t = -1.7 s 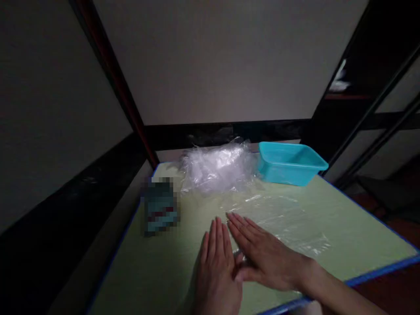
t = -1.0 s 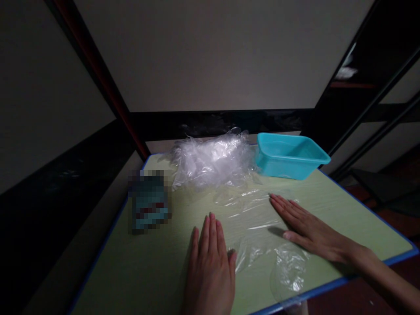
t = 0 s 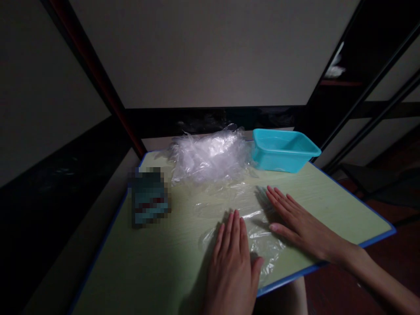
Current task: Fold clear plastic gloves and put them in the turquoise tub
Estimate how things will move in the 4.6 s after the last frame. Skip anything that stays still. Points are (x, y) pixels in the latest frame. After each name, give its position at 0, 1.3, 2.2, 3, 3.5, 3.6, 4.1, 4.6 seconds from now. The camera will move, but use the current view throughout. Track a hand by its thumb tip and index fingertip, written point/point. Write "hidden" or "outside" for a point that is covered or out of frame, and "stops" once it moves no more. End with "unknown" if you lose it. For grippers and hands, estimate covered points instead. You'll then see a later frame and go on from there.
left hand: (256, 257)/(244, 220) (262, 278)/(244, 226) (262, 277)/(244, 225) (261, 274)/(247, 223) (268, 255)/(254, 218) (266, 255)/(253, 218) (264, 252)/(251, 217) (262, 250)/(250, 216)
right hand: (270, 229)/(266, 193) (262, 244)/(254, 204) (293, 235)/(280, 198) (321, 252)/(300, 243) (322, 251)/(308, 244) (320, 240)/(305, 229) (293, 213)/(296, 202) (293, 214)/(295, 202)

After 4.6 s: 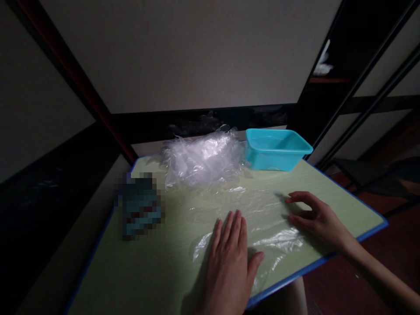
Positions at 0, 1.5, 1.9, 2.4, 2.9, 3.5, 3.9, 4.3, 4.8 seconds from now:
left hand: (259, 253)/(246, 219) (253, 255)/(247, 218) (263, 255)/(247, 220) (259, 256)/(247, 218) (252, 272)/(242, 228) (252, 278)/(238, 228) (254, 278)/(238, 224) (251, 270)/(247, 229) (250, 267)/(245, 230)
right hand: (288, 214)/(290, 201) (248, 275)/(240, 217) (268, 265)/(257, 213) (281, 246)/(269, 204) (262, 237)/(251, 203) (257, 250)/(248, 213) (297, 224)/(292, 196) (296, 261)/(278, 252) (292, 276)/(271, 272)

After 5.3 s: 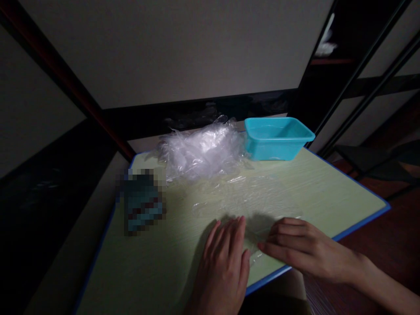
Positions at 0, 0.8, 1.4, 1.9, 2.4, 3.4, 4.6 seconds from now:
left hand: (242, 250)/(247, 220) (262, 268)/(263, 232) (262, 263)/(256, 230) (268, 280)/(257, 247) (272, 258)/(253, 219) (267, 260)/(252, 219) (255, 249)/(261, 233)
right hand: (278, 257)/(255, 250) (280, 253)/(264, 222) (278, 272)/(263, 224) (277, 291)/(261, 231) (266, 301)/(251, 226) (295, 255)/(292, 208) (267, 295)/(257, 222)

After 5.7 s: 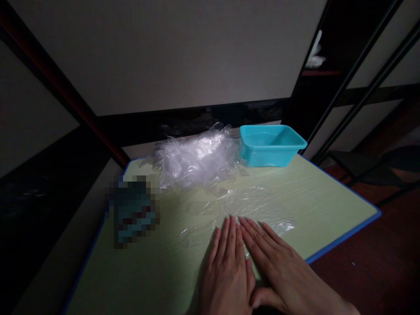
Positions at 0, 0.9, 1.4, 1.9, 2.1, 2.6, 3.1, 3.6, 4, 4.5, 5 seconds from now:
left hand: (247, 259)/(243, 228) (243, 262)/(242, 226) (243, 260)/(244, 224) (247, 265)/(257, 246) (248, 263)/(257, 249) (248, 265)/(257, 251) (239, 255)/(242, 230) (237, 255)/(240, 228) (239, 258)/(251, 233) (252, 277)/(267, 256) (224, 252)/(232, 234)
right hand: outside/(240, 233) (293, 267)/(290, 215) (295, 266)/(292, 214) outside/(249, 239) outside/(254, 239) (298, 260)/(295, 216) (250, 305)/(240, 229) (281, 278)/(275, 222) (293, 263)/(290, 217) (263, 219)/(251, 199) (225, 182)/(221, 179)

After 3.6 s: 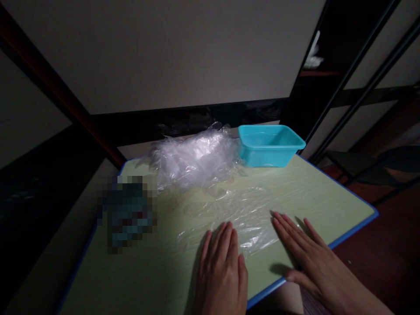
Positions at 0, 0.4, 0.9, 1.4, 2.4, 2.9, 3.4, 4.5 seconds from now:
left hand: (236, 257)/(239, 230) (238, 261)/(249, 235) (250, 280)/(266, 258) (222, 255)/(230, 236) (212, 254)/(221, 236) (226, 257)/(225, 237) (226, 255)/(226, 236) (222, 263)/(235, 255)
right hand: (280, 280)/(274, 223) (292, 264)/(289, 218) (261, 221)/(249, 200) (223, 183)/(220, 180) (224, 181)/(224, 192) (218, 195)/(219, 208) (228, 175)/(227, 184) (238, 180)/(233, 190)

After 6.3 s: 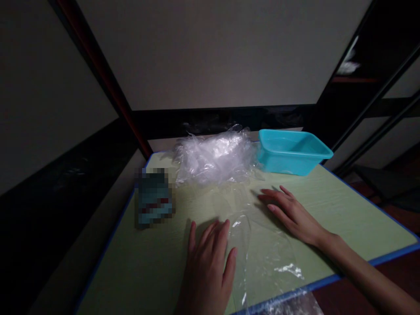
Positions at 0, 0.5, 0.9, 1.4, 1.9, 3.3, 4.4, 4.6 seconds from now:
left hand: (229, 246)/(234, 224) (227, 252)/(242, 239) (234, 257)/(250, 248) (227, 237)/(237, 237) (245, 203)/(265, 231) (229, 195)/(260, 223) (229, 197)/(259, 225) (207, 183)/(239, 201)
right hand: (268, 210)/(256, 199) (273, 204)/(264, 195) (287, 206)/(276, 202) (282, 213)/(270, 218) (281, 206)/(281, 235) (288, 206)/(285, 231) (282, 206)/(285, 233) (295, 191)/(293, 215)

